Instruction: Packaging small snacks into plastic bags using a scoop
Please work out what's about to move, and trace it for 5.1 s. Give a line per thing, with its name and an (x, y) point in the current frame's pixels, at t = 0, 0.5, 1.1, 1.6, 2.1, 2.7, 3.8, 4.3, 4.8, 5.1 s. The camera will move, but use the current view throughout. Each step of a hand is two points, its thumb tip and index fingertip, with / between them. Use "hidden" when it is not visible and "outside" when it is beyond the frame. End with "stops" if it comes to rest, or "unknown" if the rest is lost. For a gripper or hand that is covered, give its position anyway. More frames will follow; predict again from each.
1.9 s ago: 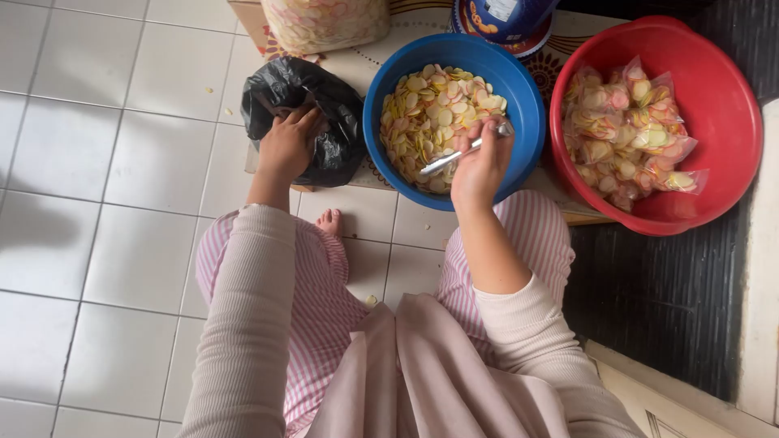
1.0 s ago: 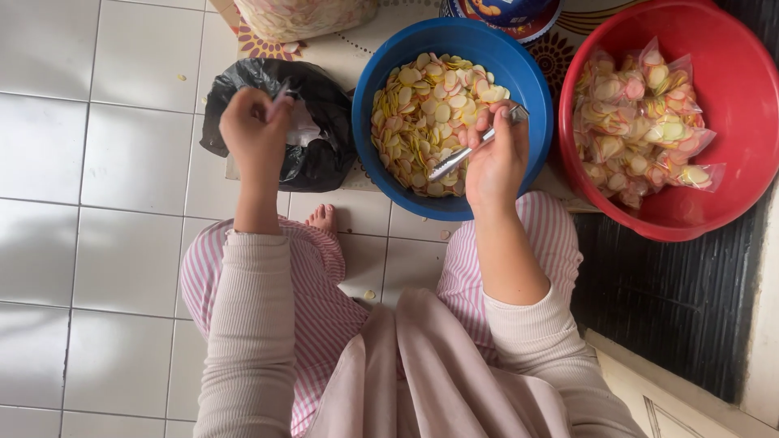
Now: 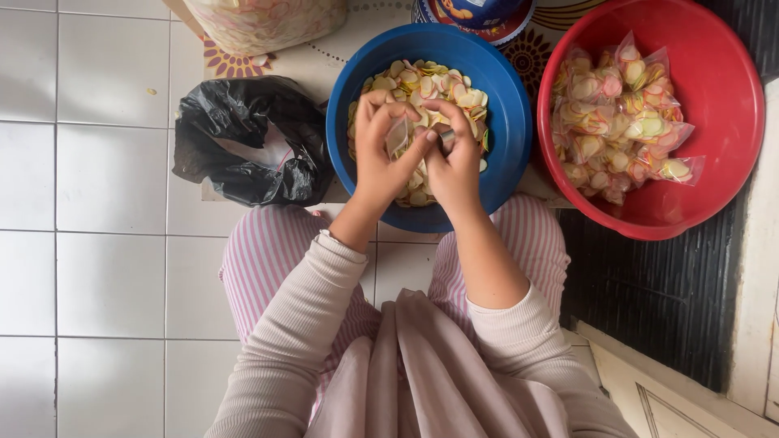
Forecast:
metal tongs: (443, 144) (418, 169) (430, 160) (422, 179) (425, 176) (461, 82) (464, 90) (469, 51) (459, 58) (480, 57)
small clear zip bag: (402, 134) (400, 148) (403, 155) (385, 167) (379, 164) (358, 87) (388, 132) (365, 93) (352, 98) (374, 104)
left hand: (432, 129)/(418, 114) (399, 139)/(402, 134) (412, 181)/(415, 136) (412, 186)/(410, 160) (401, 189)/(401, 163) (373, 101)/(358, 63) (407, 145)/(399, 105) (375, 101)/(363, 73) (351, 100)/(347, 65) (398, 116)/(377, 80)
right hand: (424, 127)/(428, 105) (403, 148)/(402, 151) (409, 162)/(413, 145) (412, 162)/(393, 163) (401, 170)/(400, 172) (472, 56)/(469, 64) (478, 65)/(481, 62) (473, 39)/(478, 45) (465, 53)/(465, 50) (496, 43)/(498, 41)

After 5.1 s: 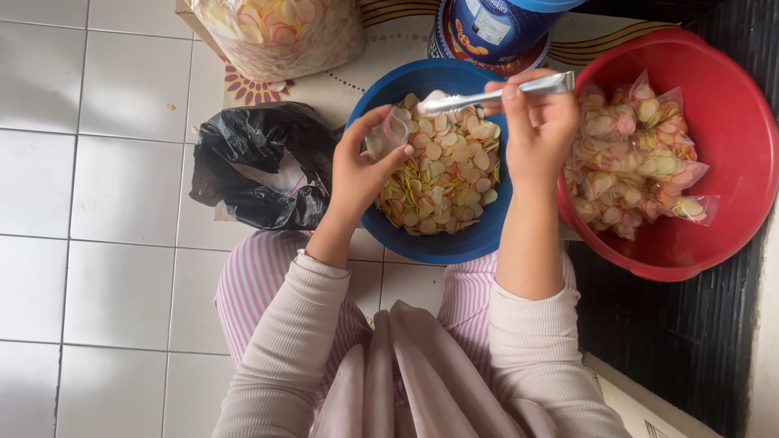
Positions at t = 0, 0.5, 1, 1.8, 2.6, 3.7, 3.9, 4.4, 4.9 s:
metal tongs: (493, 96) (488, 86) (452, 97) (486, 94) (498, 90) (493, 90) (481, 99) (495, 89) (463, 103)
small clear zip bag: (387, 134) (375, 115) (364, 119) (378, 134) (381, 129) (386, 136) (395, 140) (381, 124) (362, 120)
left hand: (410, 147)/(391, 111) (390, 128)/(372, 98) (378, 133)/(360, 100) (401, 148)/(380, 111) (401, 140)/(381, 105) (408, 148)/(388, 112) (420, 153)/(401, 115) (401, 136)/(379, 104) (379, 131)/(359, 101)
right hand: (509, 84)/(511, 81) (490, 90)/(495, 78) (461, 91)/(463, 88) (502, 81)/(504, 78) (509, 83)/(513, 76) (501, 79)/(512, 74) (485, 92)/(498, 83) (503, 81)/(514, 73) (472, 91)/(481, 97)

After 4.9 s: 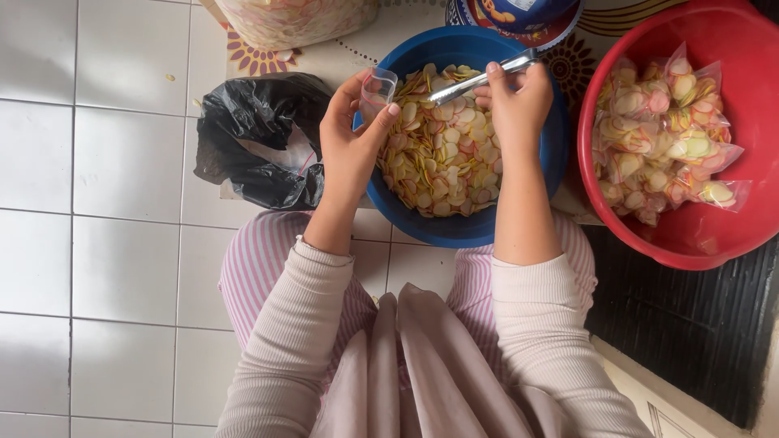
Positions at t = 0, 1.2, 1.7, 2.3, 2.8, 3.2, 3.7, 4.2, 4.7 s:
metal tongs: (482, 78) (529, 64) (491, 75) (491, 82) (489, 88) (479, 91) (534, 59) (524, 67) (513, 70)
small clear zip bag: (376, 95) (408, 109) (391, 104) (394, 106) (396, 108) (394, 108) (404, 117) (416, 114) (411, 115)
left hand: (395, 108)/(373, 74) (428, 122)/(410, 85) (410, 118)/(390, 82) (415, 118)/(395, 82) (416, 120)/(397, 85) (414, 121)/(395, 84) (428, 129)/(409, 90) (440, 127)/(419, 88) (437, 127)/(417, 86)
right hand: (493, 64)/(502, 71) (544, 57)/(559, 48) (504, 68)/(505, 54) (504, 72)/(500, 56) (500, 72)/(504, 69) (488, 76)/(494, 75) (555, 41)/(561, 38) (541, 59)/(557, 43) (528, 59)/(542, 51)

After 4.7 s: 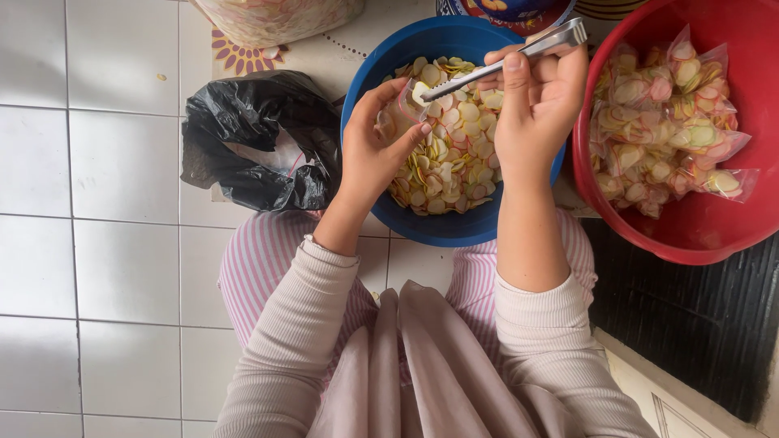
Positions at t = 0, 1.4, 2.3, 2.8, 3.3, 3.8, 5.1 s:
metal tongs: (502, 64) (480, 74) (530, 59) (531, 50) (498, 60) (476, 66) (473, 62)
small clear zip bag: (400, 112) (374, 104) (417, 115) (414, 115) (390, 104) (388, 105) (386, 99)
left hand: (427, 124)/(405, 82) (379, 112)/(370, 73) (436, 132)/(421, 88) (436, 131)/(420, 89) (409, 118)/(391, 79) (408, 120)/(389, 80) (406, 114)/(384, 76)
right hand: (517, 53)/(531, 44) (486, 59)/(497, 57) (549, 39)/(566, 24) (552, 43)/(571, 26) (515, 49)/(524, 43) (493, 55)/(499, 56) (486, 52)/(499, 55)

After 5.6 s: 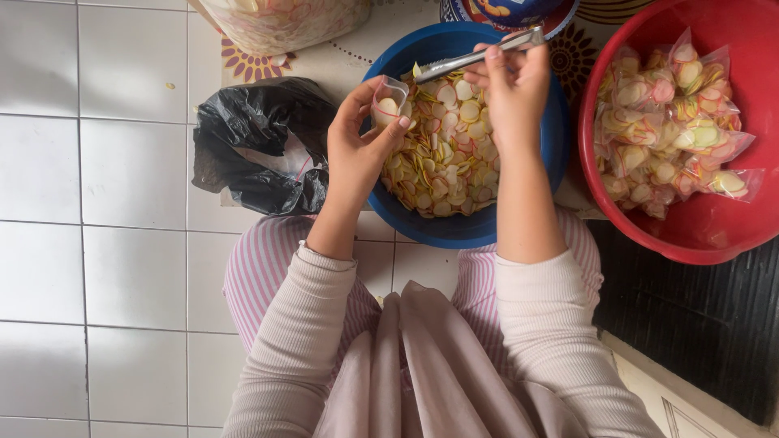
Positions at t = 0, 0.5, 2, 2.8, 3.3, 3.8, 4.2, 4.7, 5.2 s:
metal tongs: (477, 57) (485, 62) (522, 64) (555, 72) (474, 108) (488, 93) (561, 112) (469, 127) (449, 121)
small clear zip bag: (388, 105) (399, 108) (416, 131) (419, 133) (414, 126) (419, 112) (672, 71) stops
left hand: (407, 119)/(385, 84) (422, 120)/(401, 82) (403, 117)/(432, 107) (411, 114)/(443, 121) (417, 101)/(417, 91) (412, 96)/(412, 83) (350, 98)/(364, 86) (284, 153)/(278, 161) (294, 165)/(300, 141)
right hand: (493, 47)/(505, 36) (510, 54)/(515, 41) (540, 55)/(554, 35) (566, 60)/(571, 41) (440, 114)/(443, 112) (456, 103)/(457, 104) (602, 66)/(595, 75) (465, 90)/(461, 99) (426, 108)/(424, 118)

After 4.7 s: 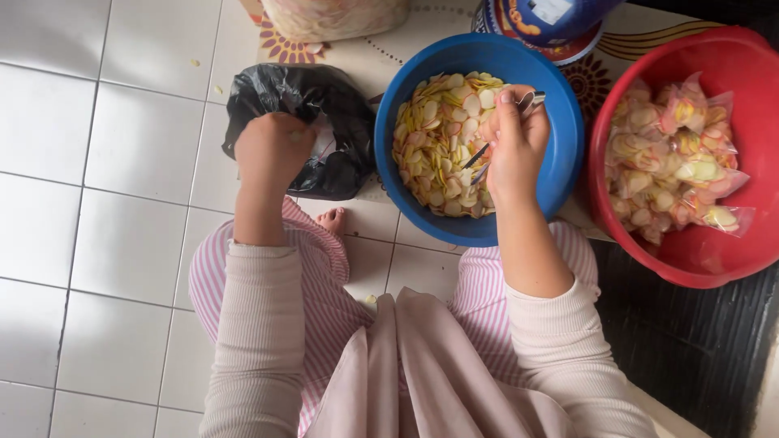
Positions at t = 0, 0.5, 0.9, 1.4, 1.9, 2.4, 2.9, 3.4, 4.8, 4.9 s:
metal tongs: (502, 128) (485, 119) (463, 126) (445, 162) (476, 154) (457, 154) (461, 142) (569, 95) (530, 121) (526, 118)
small clear zip bag: hidden hidden (339, 114) (409, 126) (424, 131) (432, 147) (434, 141) (402, 94) (438, 121) (440, 121)
left hand: (313, 129)/(306, 137) (318, 144)/(328, 122) (323, 108)/(334, 115) (437, 148)/(413, 81) (460, 158)/(441, 109) (442, 142)/(443, 121) (445, 145)/(450, 115) (418, 115)/(403, 66) (452, 141)/(443, 98) (454, 144)/(445, 100)
right hand: (504, 91)/(498, 100) (466, 102)/(461, 112) (426, 128)/(431, 121) (416, 147)/(420, 153) (457, 139)/(441, 137) (445, 145)/(458, 159) (443, 147)/(452, 132) (579, 77)/(570, 67) (534, 104)/(534, 104) (525, 103)/(527, 105)

